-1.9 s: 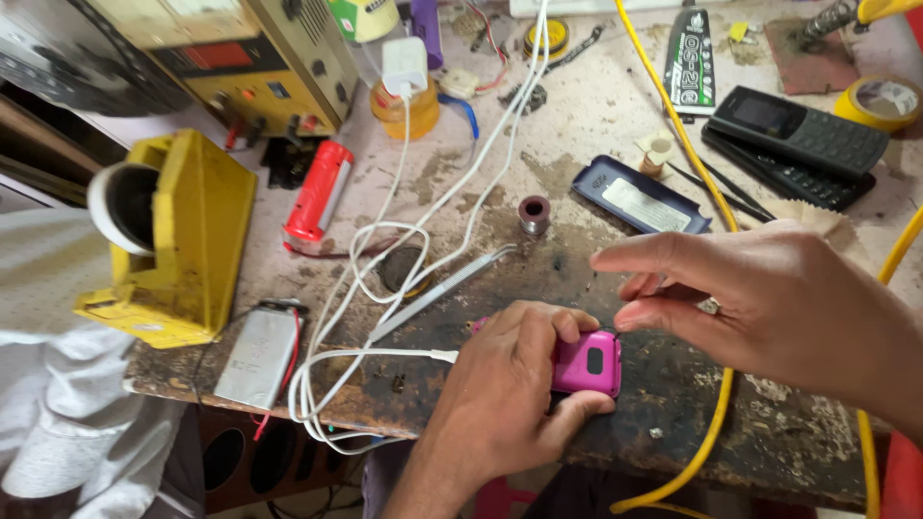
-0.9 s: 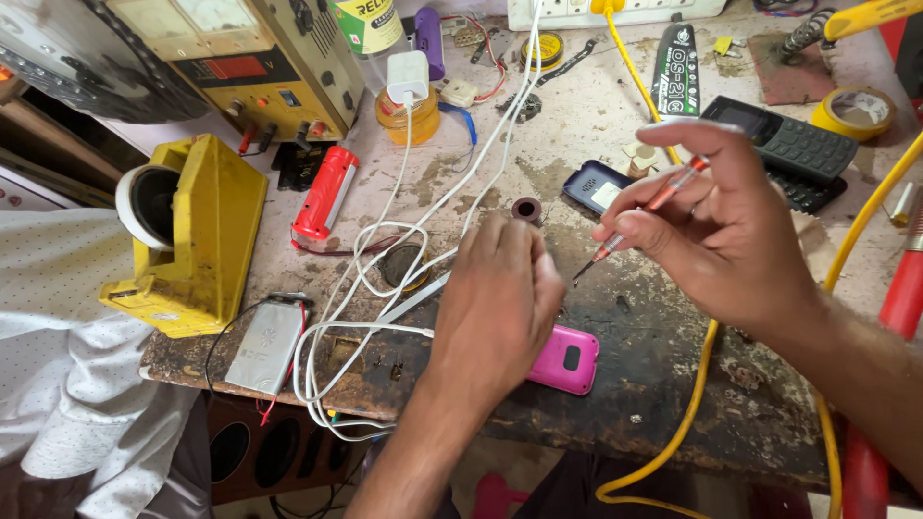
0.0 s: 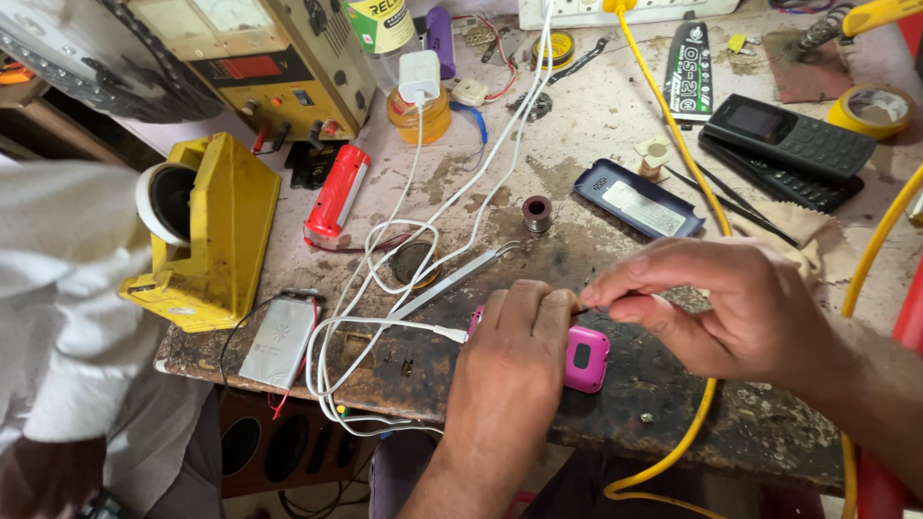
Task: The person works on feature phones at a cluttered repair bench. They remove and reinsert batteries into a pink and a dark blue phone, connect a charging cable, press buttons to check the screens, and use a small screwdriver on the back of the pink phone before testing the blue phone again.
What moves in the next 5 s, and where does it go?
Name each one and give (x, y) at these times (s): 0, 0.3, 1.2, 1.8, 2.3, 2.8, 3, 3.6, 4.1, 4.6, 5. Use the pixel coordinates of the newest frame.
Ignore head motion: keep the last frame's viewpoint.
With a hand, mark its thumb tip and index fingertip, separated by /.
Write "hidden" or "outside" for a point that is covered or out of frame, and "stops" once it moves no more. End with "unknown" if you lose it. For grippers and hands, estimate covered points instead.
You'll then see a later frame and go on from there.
pink feature phone: (570, 353) (571, 358) (525, 326) (535, 301) (534, 292) (529, 291) (533, 289) (529, 291) (526, 296) (526, 301) (516, 304)
small orange screwdriver: (613, 296) (605, 318) hidden hidden hidden (593, 281) (590, 281) (584, 281) (579, 281) (571, 280) hidden
left hand: (560, 340)/(567, 301) (555, 364)/(561, 336) (549, 417)/(574, 355) (577, 343)/(578, 294) (577, 335)/(582, 293) (574, 331)/(575, 299) (572, 331)/(568, 304) (552, 327)/(541, 227) (549, 332)/(523, 224) (546, 332)/(522, 225) (545, 340)/(539, 270)
right hand: (620, 317)/(610, 289) (617, 338)/(620, 280) (599, 372)/(573, 324) (592, 348)/(565, 288) (582, 323)/(545, 264) (582, 312)/(558, 261) (570, 318)/(561, 249) (583, 313)/(555, 266) (560, 318)/(541, 251) (559, 314)/(534, 259) (586, 330)/(579, 298)

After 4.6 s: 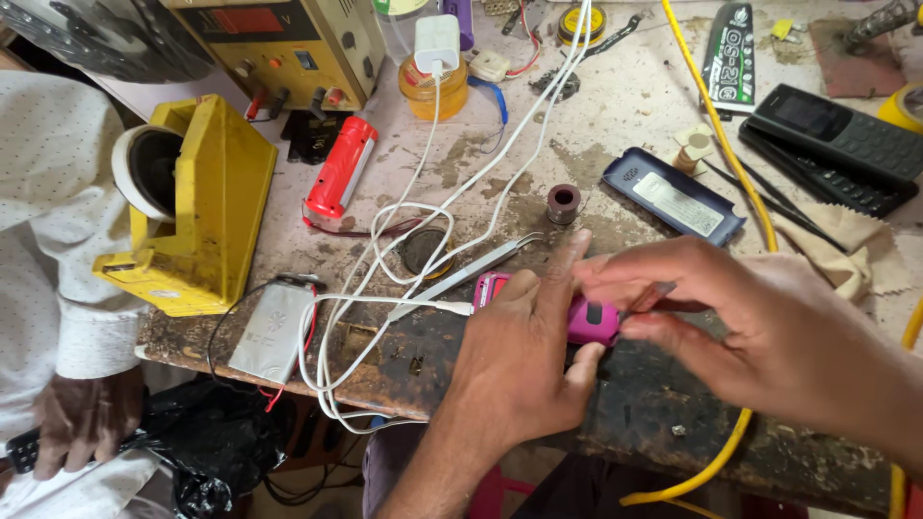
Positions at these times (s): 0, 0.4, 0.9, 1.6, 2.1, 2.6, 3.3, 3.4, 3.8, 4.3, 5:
pink feature phone: (573, 316) (561, 320) (557, 322) (547, 339) (571, 369) (571, 369) (571, 369) (571, 369) (571, 369) (570, 368) (562, 367)
small orange screwdriver: (645, 300) hidden hidden hidden (664, 192) (674, 194) (669, 233) (671, 233) (659, 250) (629, 281) (586, 292)
left hand: (591, 351)/(574, 227) (593, 362)/(591, 281) (583, 364)/(585, 290) (579, 386)/(586, 310) (548, 286)/(549, 260) (545, 262)/(540, 259) (558, 299)/(551, 284) (562, 304)/(551, 289) (546, 315)/(553, 302) (538, 347)/(569, 318) (526, 325)/(533, 273)
right hand: (625, 339)/(600, 272) (644, 354)/(640, 317) (696, 330)/(676, 296) (630, 296)/(627, 278) (661, 205)/(672, 177) (669, 207)/(668, 189) (667, 247)/(715, 163) (671, 244)/(719, 164) (658, 262)/(690, 185) (626, 289)/(641, 205) (580, 316)/(577, 246)

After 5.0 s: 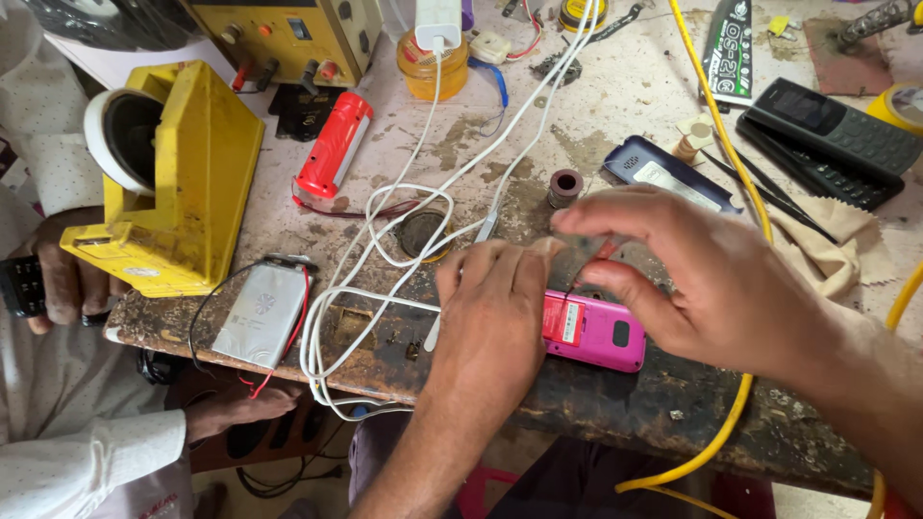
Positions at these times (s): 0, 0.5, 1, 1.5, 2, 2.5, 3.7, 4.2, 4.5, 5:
small orange screwdriver: (598, 258) (590, 255) (592, 256) (733, 139) (734, 146) (756, 131) (664, 255) (656, 264) (651, 270) (669, 259)
left hand: (537, 292)/(546, 245) (531, 282)/(527, 269) (528, 290)/(524, 275) (601, 263)/(615, 237) (617, 244)/(618, 249) (617, 213)/(637, 203) (543, 315)/(499, 264) (549, 322)/(535, 291) (547, 319)/(508, 274) (552, 320)/(515, 277)
right hand: (591, 280)/(593, 218) (584, 285)/(554, 189) (576, 282)/(553, 180) (717, 126)/(766, 50) (715, 138)/(762, 75) (742, 125)/(807, 48) (657, 265)/(690, 183) (650, 280)/(663, 194) (651, 281)/(669, 199) (668, 268)/(706, 176)

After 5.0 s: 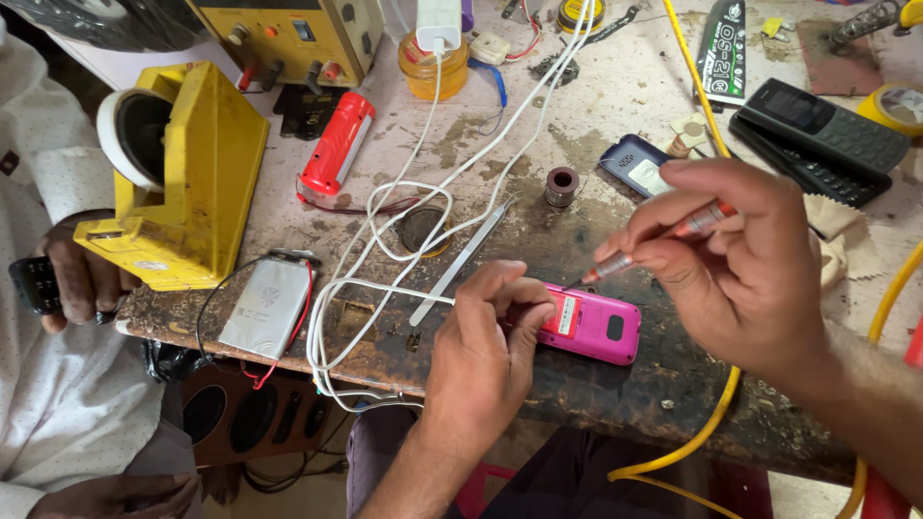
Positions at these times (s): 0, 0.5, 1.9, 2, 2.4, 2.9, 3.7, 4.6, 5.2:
pink feature phone: (567, 320) (571, 322) (554, 318) (554, 317) (557, 274) (561, 261) stops
small orange screwdriver: (646, 248) (628, 267) (556, 303) (554, 301) (575, 257) (560, 316) (590, 273) (625, 224) (619, 230)
left hand: (545, 306)/(511, 266) (553, 315)/(512, 281) (508, 324)/(506, 270) (513, 324)/(506, 267) (498, 305)/(519, 229) (461, 290)/(452, 259) (481, 297)/(477, 276) (536, 283)/(537, 263) (540, 287)/(534, 271)
right hand: (645, 256)/(677, 175) (621, 273)/(640, 203) (558, 328)/(562, 262) (558, 324)/(562, 252) (567, 278)/(577, 204) (548, 350)/(547, 325) (568, 304)/(615, 257) (607, 235)/(666, 174) (599, 249)/(642, 191)

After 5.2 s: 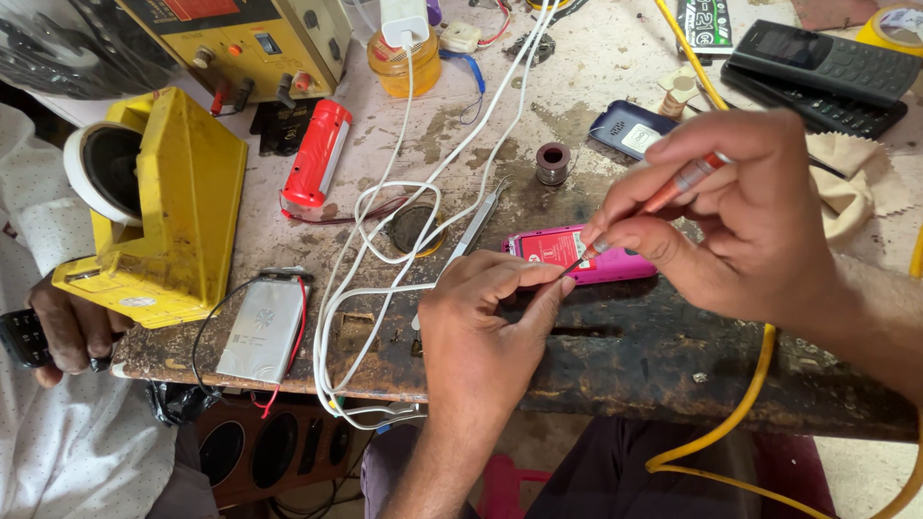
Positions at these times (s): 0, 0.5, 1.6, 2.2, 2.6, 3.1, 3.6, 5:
pink feature phone: (581, 254) (581, 254) (580, 250) (581, 245) (578, 245) (578, 244) (580, 248) (608, 276)
small orange screwdriver: (649, 206) (641, 216) (609, 221) (619, 223) (610, 227) (595, 209) (609, 207) (615, 190)
left hand: (562, 287)/(554, 268) (560, 284)/(555, 267) (547, 281)/(571, 254) (544, 283)/(571, 249) (550, 277)/(560, 235) (553, 276)/(533, 205) (566, 284)/(535, 211) (610, 314)/(512, 232)
right hand: (627, 232)/(672, 153) (628, 236)/(657, 154) (594, 251)/(597, 164) (590, 270)/(607, 188) (594, 257)/(589, 188) (579, 241)/(542, 158) (598, 256)/(559, 172) (601, 208)/(605, 192)

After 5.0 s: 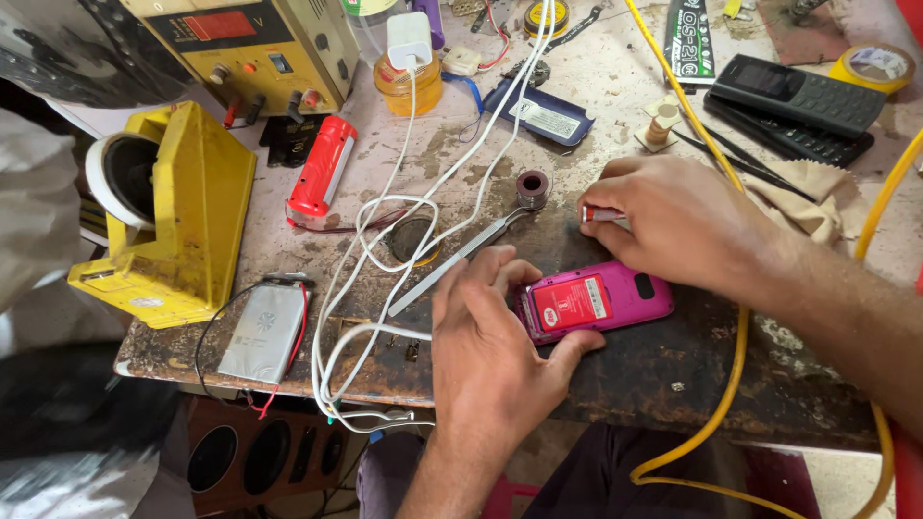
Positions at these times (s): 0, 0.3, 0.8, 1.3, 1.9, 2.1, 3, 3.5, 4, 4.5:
pink feature phone: (593, 300) (600, 301) (601, 300) (599, 304) (549, 302) (538, 292) stops
small orange screwdriver: (603, 215) (606, 210) (596, 224) (589, 243) (618, 189) (619, 197) (611, 228) (647, 165) (626, 185) (626, 187)
white charging cable: (361, 245) (361, 245) (361, 245) (361, 245) (364, 230) stops
left hand: (595, 337)/(498, 255) (595, 348)/(516, 264) (649, 367)/(585, 296) (620, 353)/(543, 347) (582, 312)/(523, 253) (564, 317)/(538, 232) (559, 324)/(562, 238) (572, 326)/(577, 237) stops
right hand: (589, 232)/(593, 217) (593, 233)/(589, 213) (583, 251)/(579, 234) (581, 266)/(577, 250) (600, 214)/(604, 231) (599, 222)/(595, 229) (595, 249)/(588, 232) (645, 162)/(648, 68) (621, 182)/(625, 118) (623, 189)/(622, 128)

